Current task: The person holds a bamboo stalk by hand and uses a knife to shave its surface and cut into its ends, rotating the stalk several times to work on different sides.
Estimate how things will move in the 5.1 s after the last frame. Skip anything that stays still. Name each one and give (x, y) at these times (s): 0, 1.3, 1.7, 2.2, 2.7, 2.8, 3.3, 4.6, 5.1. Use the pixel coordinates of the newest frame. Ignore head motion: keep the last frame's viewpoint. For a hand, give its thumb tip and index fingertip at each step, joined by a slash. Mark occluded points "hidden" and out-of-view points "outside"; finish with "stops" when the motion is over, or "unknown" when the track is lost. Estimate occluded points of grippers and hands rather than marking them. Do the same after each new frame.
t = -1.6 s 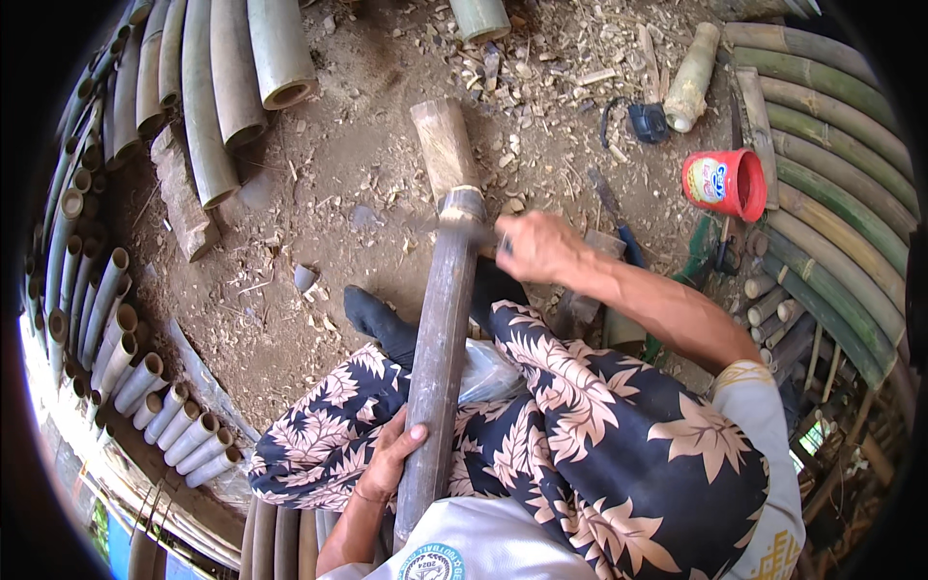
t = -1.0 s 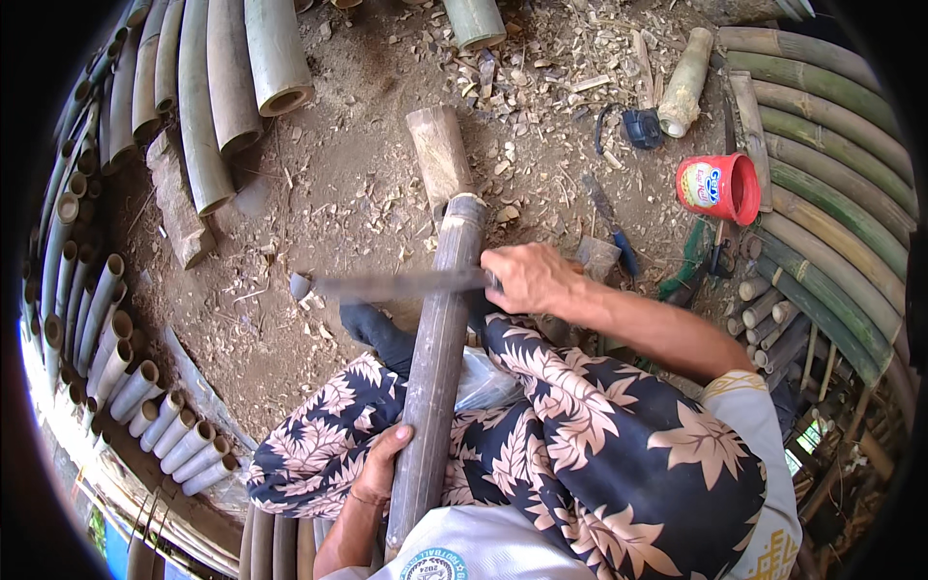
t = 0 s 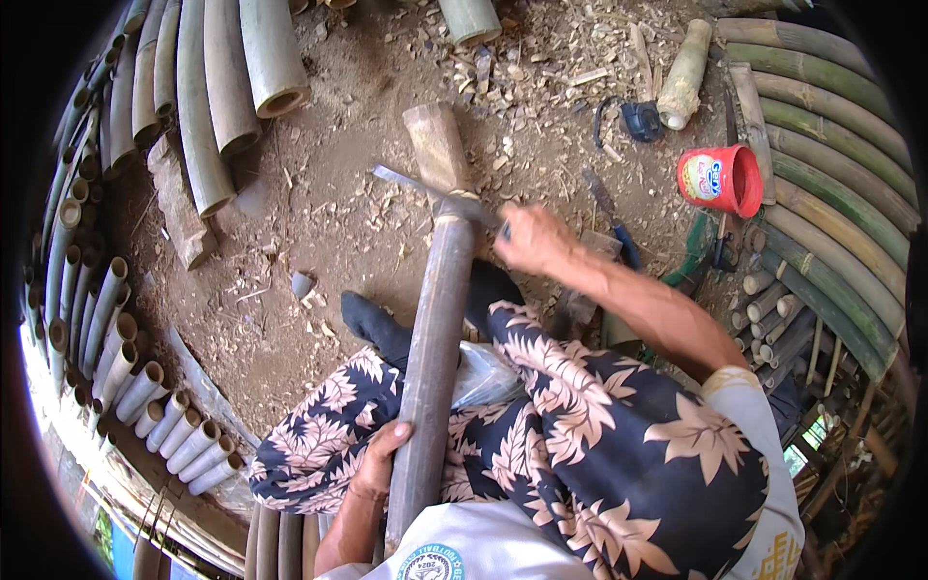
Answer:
long knife with dark handle: (447, 199) (448, 187) (418, 285) (444, 229) (447, 199) (409, 293) (427, 243) (549, 155) (494, 202)
dark gray bamboo stalk: (434, 360) (436, 361) (437, 358) (432, 357) (429, 361) (430, 360) (426, 361) (239, 279) (308, 256)
left hand: (405, 424)/(442, 422) (405, 416)/(435, 417) (423, 422)/(430, 399) (402, 416)/(437, 418) (384, 405)/(442, 413) (384, 403)/(444, 414) (379, 400)/(439, 407) (163, 287)/(183, 282) (298, 250)/(248, 246)
right hand: (494, 250)/(507, 237) (497, 242)/(509, 230) (501, 263)/(511, 252) (497, 265)/(506, 251) (496, 251)/(506, 245) (486, 263)/(496, 253) (486, 265)/(499, 253) (574, 226)/(586, 213) (547, 262)/(560, 238)

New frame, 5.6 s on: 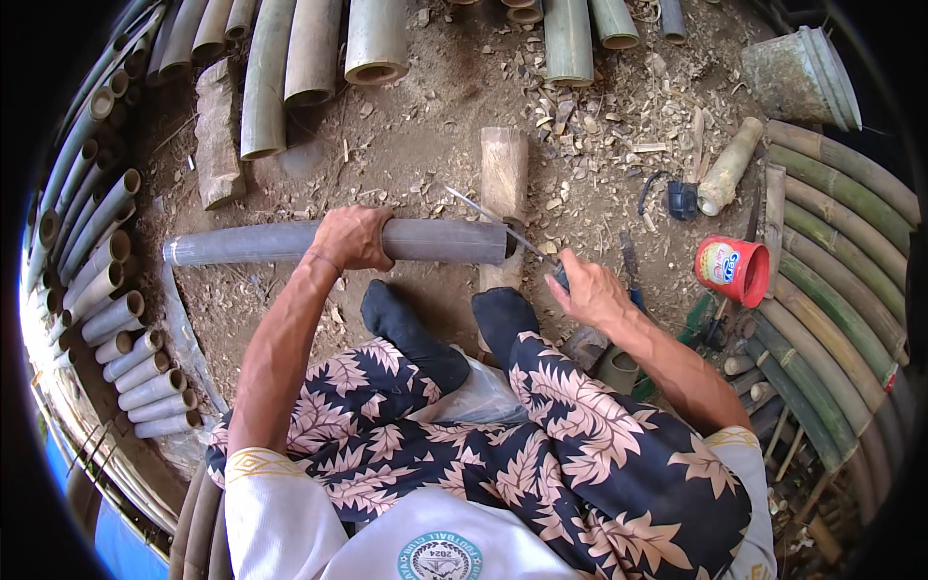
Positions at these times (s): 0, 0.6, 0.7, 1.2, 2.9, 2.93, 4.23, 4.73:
long knife with dark handle: (510, 232) (477, 183) (511, 230) (487, 207) (482, 200) (475, 190) (512, 225) (493, 213)
left hand: (383, 260)/(382, 227) (380, 258)/(383, 226) (382, 254)/(386, 222) (382, 248)/(384, 217) (379, 262)/(383, 216) (378, 263)/(382, 217) (379, 246)/(383, 214) (363, 249)/(385, 210)
right hand: (544, 280)/(559, 263) (526, 273)/(547, 253) (541, 268)/(559, 256) (535, 267)/(552, 250) (529, 276)/(545, 259) (524, 278)/(541, 256) (548, 268)/(562, 257) (539, 276)/(550, 261)

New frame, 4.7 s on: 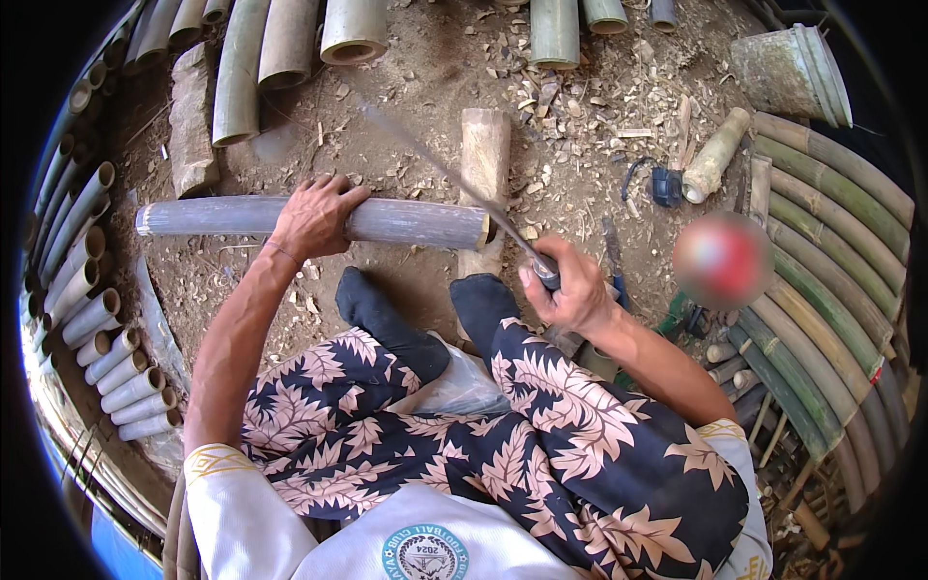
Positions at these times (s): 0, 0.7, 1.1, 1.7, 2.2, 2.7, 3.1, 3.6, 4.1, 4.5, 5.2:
long knife with dark handle: (476, 196) (501, 216) (506, 221) (502, 214) (479, 192) (495, 218) (507, 215) (503, 220) (510, 202) (625, 217) (410, 389)
dark gray bamboo stalk: (313, 217) (313, 218) (314, 219) (313, 221) (309, 228) (310, 226) (311, 224) (311, 229) (308, 235) (300, 250) (432, 379)
left hand: (339, 234)/(363, 193) (348, 218)/(357, 191) (350, 216)/(360, 193) (345, 235)/(354, 195) (346, 232)/(353, 200) (352, 223)/(359, 198) (355, 227)/(359, 192) (346, 244)/(350, 206) (349, 254)/(352, 212) (257, 306)/(249, 249) (433, 470)/(407, 421)
right hand: (523, 261)/(535, 247) (523, 264)/(539, 247) (524, 261)/(538, 240) (540, 264)/(556, 255) (532, 280)/(547, 259) (537, 263)/(557, 252) (545, 264)/(564, 255) (546, 270)/(564, 264) (546, 274)/(561, 262) (619, 283)/(627, 278) (488, 358)/(500, 342)

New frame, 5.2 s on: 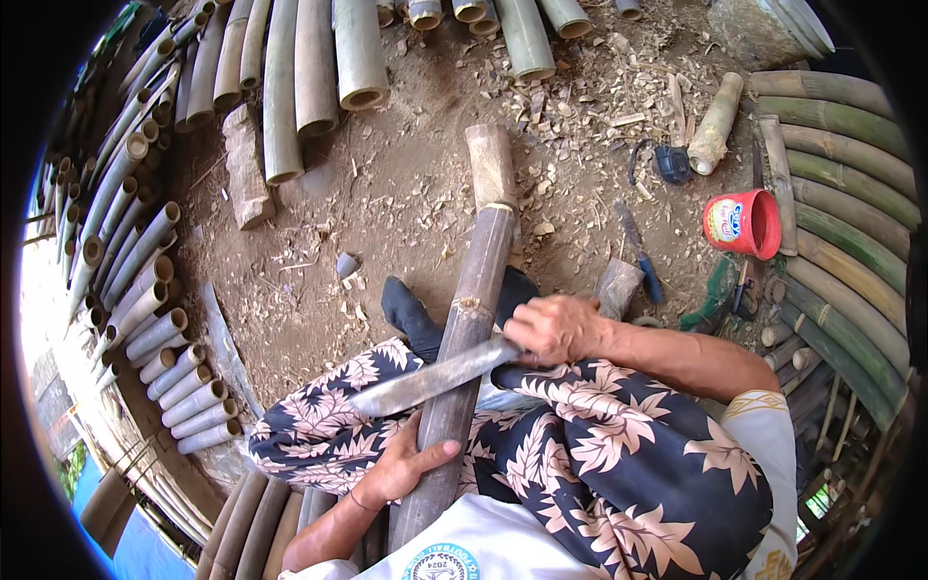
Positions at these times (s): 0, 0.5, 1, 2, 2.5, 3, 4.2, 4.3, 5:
long knife with dark handle: (442, 376) (497, 194) (505, 194) (507, 205) (513, 198) (496, 220) (503, 221) (462, 265) (509, 223)
dark gray bamboo stalk: (460, 362) (452, 354) (491, 309) (476, 310) (470, 306) (468, 306) (470, 315) stops
left hand: (456, 444)/(441, 409) (437, 442)/(442, 400) (490, 377)/(480, 336) (466, 362)/(474, 338) (461, 351)/(460, 333) (443, 343)/(465, 355) (425, 341)/(476, 359) stops
right hand: (515, 344)/(524, 326) (549, 247)/(563, 243) (546, 248)/(560, 248) (546, 237)/(559, 235) (542, 237)/(554, 236) (533, 243)/(547, 243) (532, 259)/(544, 251) stops

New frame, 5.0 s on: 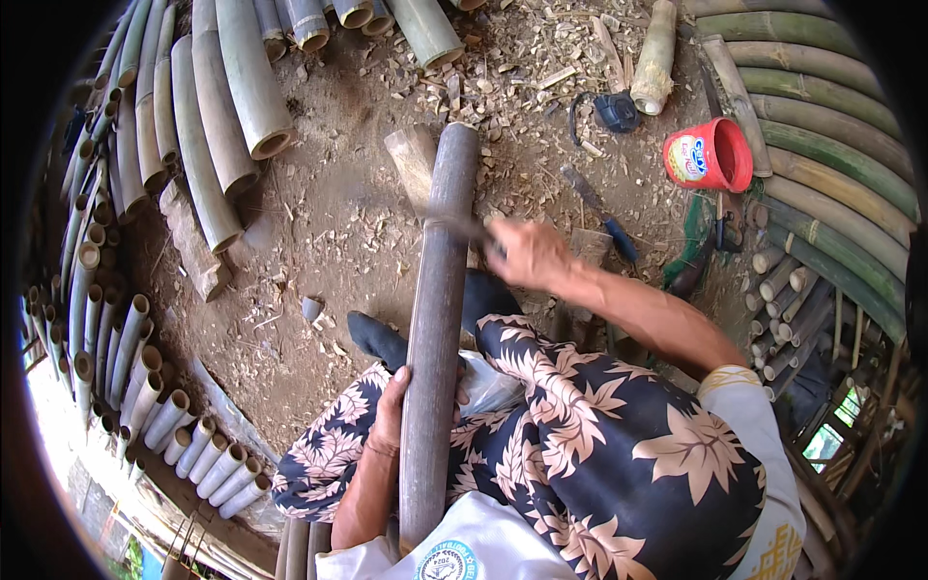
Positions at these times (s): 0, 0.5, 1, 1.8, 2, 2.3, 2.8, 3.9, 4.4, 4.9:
long knife with dark handle: (452, 222) (459, 178) (463, 191) (437, 239) (411, 291) (407, 323) (458, 168) (529, 160) stops
dark gray bamboo stalk: (435, 331) (435, 324) (436, 324) (435, 324) (436, 325) (432, 328) (437, 324) outside stops
dark bamboo stalk with tan stripes: hidden hidden hidden hidden hidden hidden hidden outside outside (368, 89)
left hand: (394, 364)/(453, 367) (395, 365)/(452, 372) (398, 369)/(449, 375) (399, 370)/(448, 377) (400, 370)/(451, 376) (392, 366)/(455, 373) (400, 368)/(457, 374) (272, 58)/(251, 46) (344, 94)/(333, 77) (363, 27)/(385, 52)
right hand: (486, 250)/(496, 240) (493, 239)/(504, 232) (498, 234)/(509, 231) (493, 250)/(505, 241) (489, 280)/(499, 264) (481, 300)/(487, 285) (511, 208)/(525, 195) (462, 89)/(476, 40) (397, 3)/(401, 1) (388, 272)/(392, 248)

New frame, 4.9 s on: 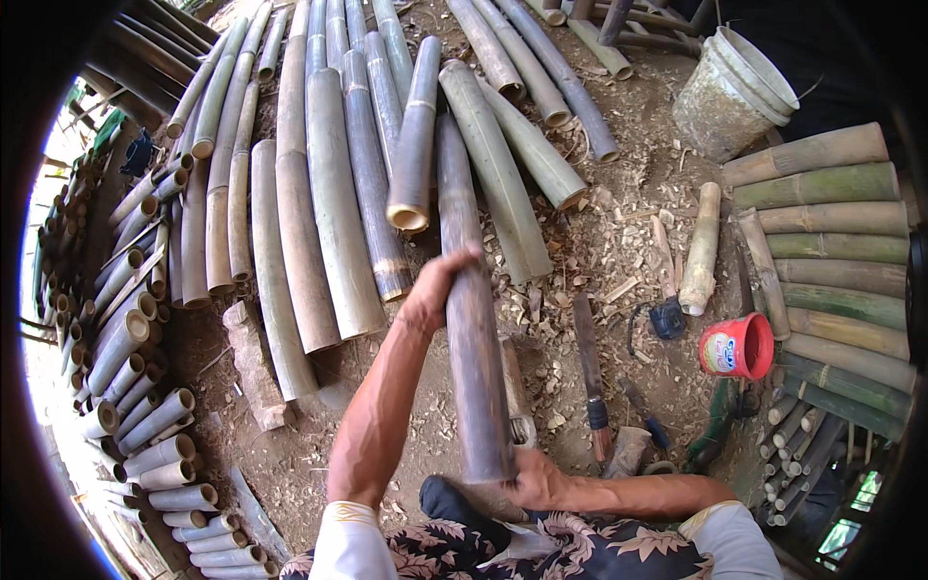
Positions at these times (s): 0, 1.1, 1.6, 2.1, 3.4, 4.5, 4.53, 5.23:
long knife with dark handle: (590, 374) (554, 419) (473, 438) (509, 418) (525, 419) (513, 419) (501, 417) (520, 423)
dark bamboo stalk with tan stripes: (470, 304) (375, 445) (379, 447) (381, 444) (380, 447) (382, 448) stops
left hand: (474, 242)/(484, 261) (396, 465)/(394, 421) (411, 461)/(409, 434) (412, 457)/(410, 432) (389, 467)/(395, 429) (394, 454)/(391, 431) (393, 454)/(390, 432) (396, 465)/(394, 434)
right hand: (483, 482)/(482, 458) (593, 467)/(602, 444) (532, 467)/(540, 448) (549, 447)/(560, 435) (562, 447)/(569, 428) (547, 444)/(557, 425) (542, 449)/(553, 429) (555, 455)/(561, 433)

